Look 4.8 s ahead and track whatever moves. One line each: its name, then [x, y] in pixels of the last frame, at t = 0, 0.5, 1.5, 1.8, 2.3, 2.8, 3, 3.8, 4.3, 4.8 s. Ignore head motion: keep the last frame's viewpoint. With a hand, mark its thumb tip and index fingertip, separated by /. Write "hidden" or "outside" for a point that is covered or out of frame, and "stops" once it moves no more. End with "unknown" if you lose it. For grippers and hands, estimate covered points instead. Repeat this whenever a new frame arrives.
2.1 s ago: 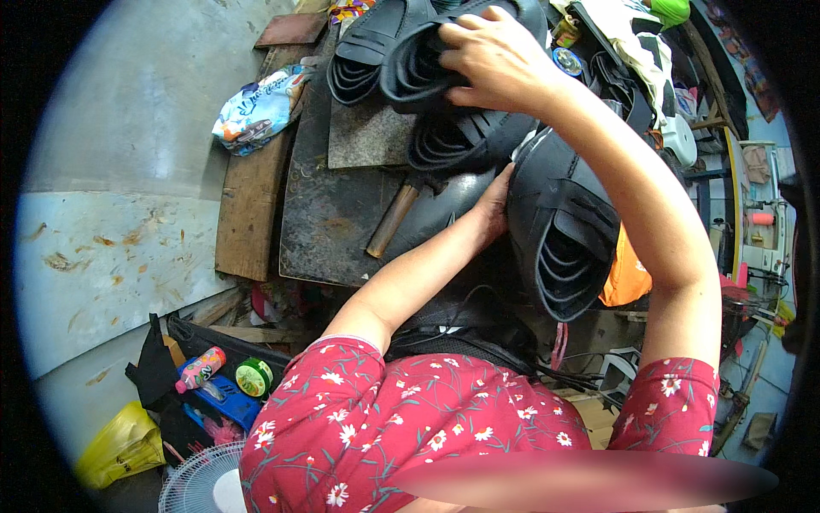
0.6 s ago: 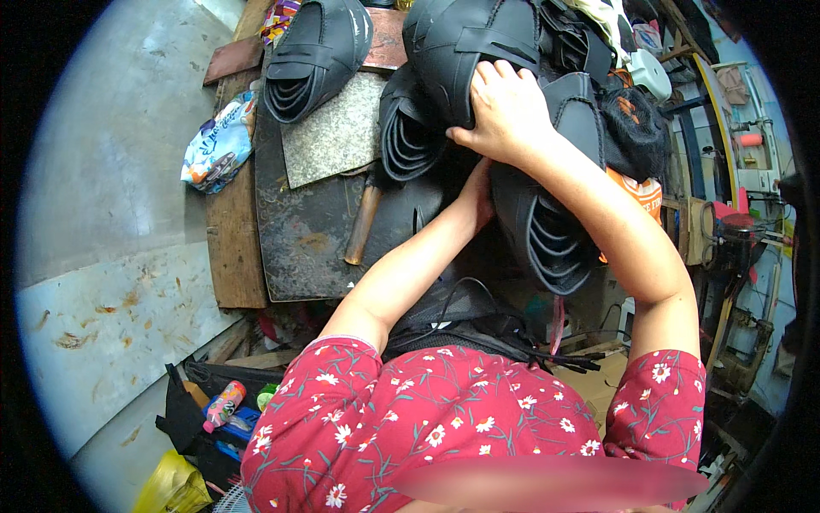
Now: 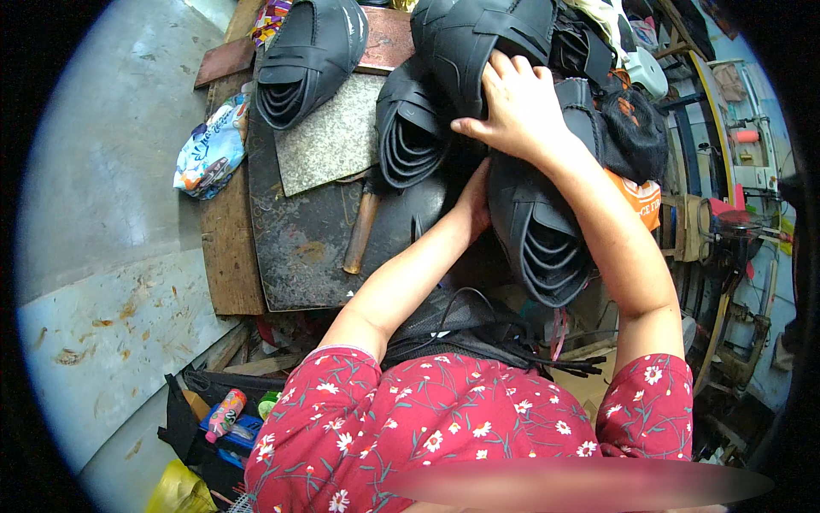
stack of black leather shoe uppers: [541, 212] [537, 202] [528, 184] [521, 211] [539, 205] [543, 251] hidden hidden hidden hidden
stack of black leather shoe uppers: [480, 38] [481, 29] [686, 171] [641, 202] [649, 233] [629, 248] [637, 261] [658, 257] [679, 257] [669, 270]
left hand: [501, 146]/[526, 144] [503, 142]/[528, 141] [485, 163]/[508, 159] [487, 164]/[512, 158] [491, 163]/[522, 154] [494, 166]/[525, 159] unknown
right hand: [463, 121]/[477, 59] [448, 112]/[475, 48] [715, 226]/[712, 190] [666, 279]/[672, 208] [659, 316]/[678, 247] [646, 312]/[658, 269] [636, 324]/[650, 289] [613, 366]/[628, 345] [640, 364]/[653, 345] [634, 363]/[644, 349]

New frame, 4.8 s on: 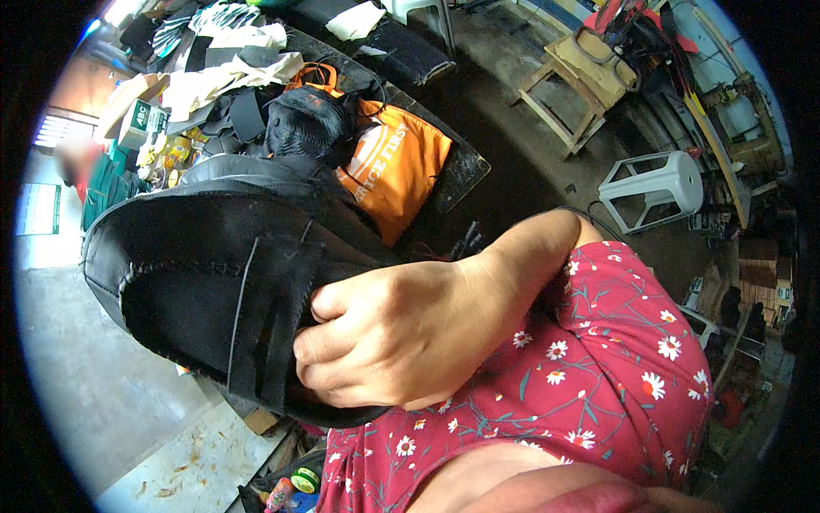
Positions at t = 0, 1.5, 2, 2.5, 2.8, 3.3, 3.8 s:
stack of black leather shoe uppers: [231, 295] [338, 84] outside outside outside outside hidden
right hand: [390, 394]/[353, 380] [438, 264]/[399, 222] [527, 132]/[520, 97] [551, 15]/outside outside outside unknown

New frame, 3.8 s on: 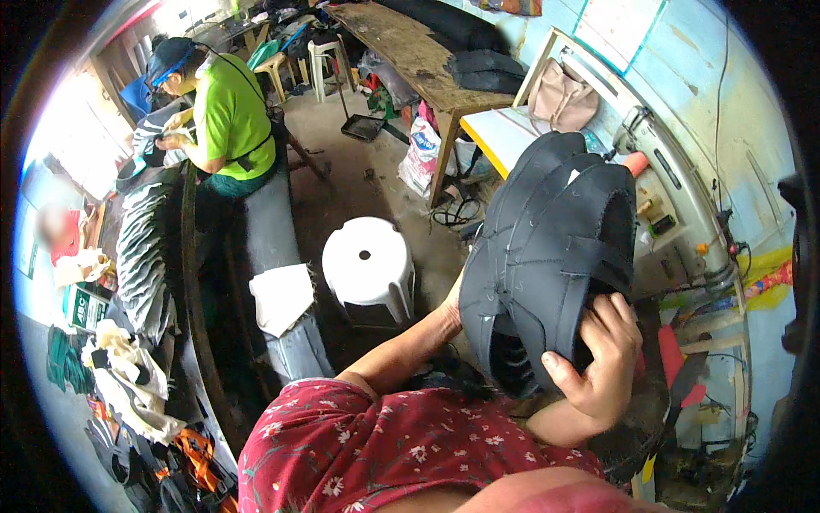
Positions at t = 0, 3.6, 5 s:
stack of black leather shoe uppers: [487, 321] [423, 36] [449, 46]
stack of black leather shoe uppers: [557, 250] [451, 28] [466, 24]
left hand: [483, 249]/[518, 252] [404, 45]/[418, 49] [451, 46]/[458, 55]
right hand: [542, 358]/[569, 311] [442, 30]/[452, 35] [475, 16]/[484, 24]

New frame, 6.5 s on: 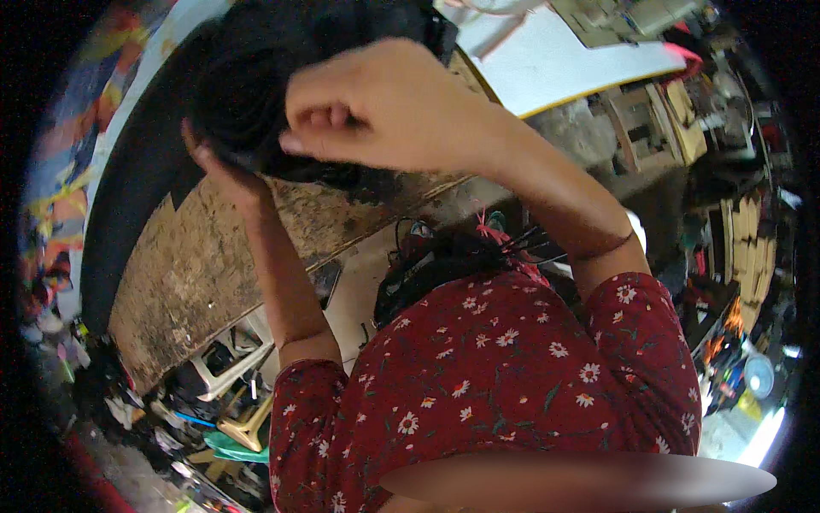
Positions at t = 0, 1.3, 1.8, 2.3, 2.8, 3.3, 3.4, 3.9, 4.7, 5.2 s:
stack of black leather shoe uppers: [250, 96] [359, 109] hidden hidden hidden hidden hidden hidden hidden hidden
left hand: [201, 151]/[194, 117] [471, 182]/[486, 158] [606, 98]/[610, 90] [691, 103]/[697, 106] [763, 179]/[770, 186] unknown
right hand: [302, 149]/[320, 123] [623, 155]/[618, 126] [752, 99]/[746, 82] unknown

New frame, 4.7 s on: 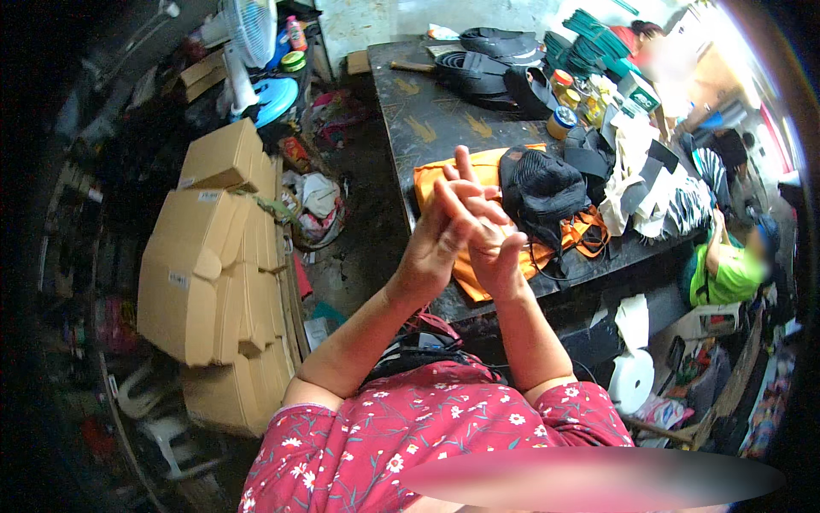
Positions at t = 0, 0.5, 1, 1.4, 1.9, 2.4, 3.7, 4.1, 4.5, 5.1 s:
stack of black leather shoe uppers: [474, 74] [474, 74] [474, 74] [481, 81] [495, 86] [510, 90] [519, 104] [523, 101] [525, 99] [461, 85]
stack of black leather shoe uppers: [500, 45] [500, 45] [500, 45] [500, 45] [500, 45] [500, 45] [473, 41] [435, 77] [430, 87] [440, 81]
single black leather shoe upper: [530, 91] [530, 91] [530, 91] [532, 88] [492, 62] hidden hidden hidden hidden hidden
left hand: [456, 219]/[474, 197] [416, 109]/[434, 117] [427, 72]/[425, 76] [434, 53]/[433, 62] [444, 58]/[463, 83] [475, 86]/[476, 95] [429, 47]/[436, 50] [394, 91]/[394, 90] [396, 102]/[396, 91] [417, 115]/[425, 113]
right hand: [520, 242]/[433, 178] [513, 136]/[519, 115] [508, 81]/[536, 81] [520, 78]/[550, 87] [453, 78]/[470, 76] [456, 106]/[481, 91] [467, 125]/[491, 106] [471, 124]/[497, 103] [481, 113]/[505, 99] [413, 111]/[433, 94]

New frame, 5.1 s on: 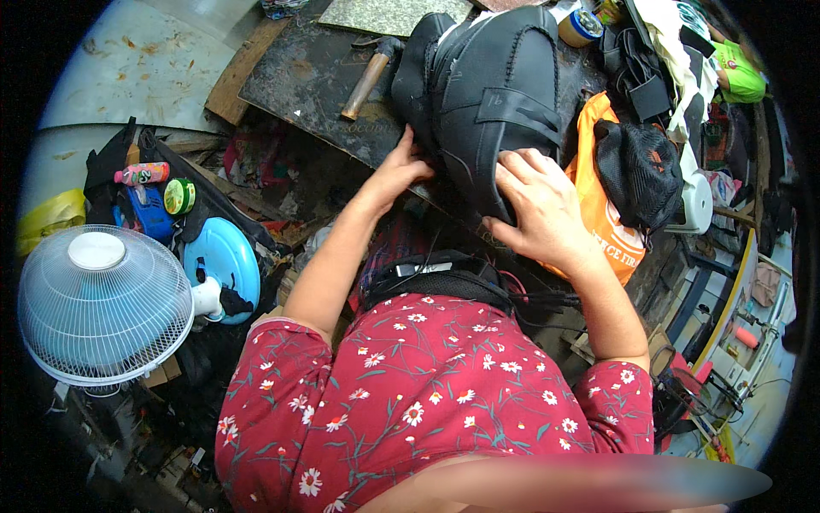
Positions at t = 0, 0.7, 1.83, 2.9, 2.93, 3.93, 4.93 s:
stack of black leather shoe uppers: [497, 103] [503, 117] [676, 292] [732, 318] [733, 316] [750, 335] [776, 270]
stack of black leather shoe uppers: [416, 83] [422, 67] [653, 46] hidden hidden hidden hidden
left hand: [427, 155]/[414, 126] [416, 88]/[444, 96] [567, 145]/[593, 155] [649, 212]/[654, 210] [648, 213]/[653, 211] [720, 270]/[719, 267] [749, 226]/[747, 226]
right hand: [495, 224]/[497, 172] [507, 236]/[483, 193] [574, 426]/[596, 408] [659, 409]/[671, 402] [661, 408]/[672, 401] [714, 388]/[721, 380] [758, 313]/[761, 306]

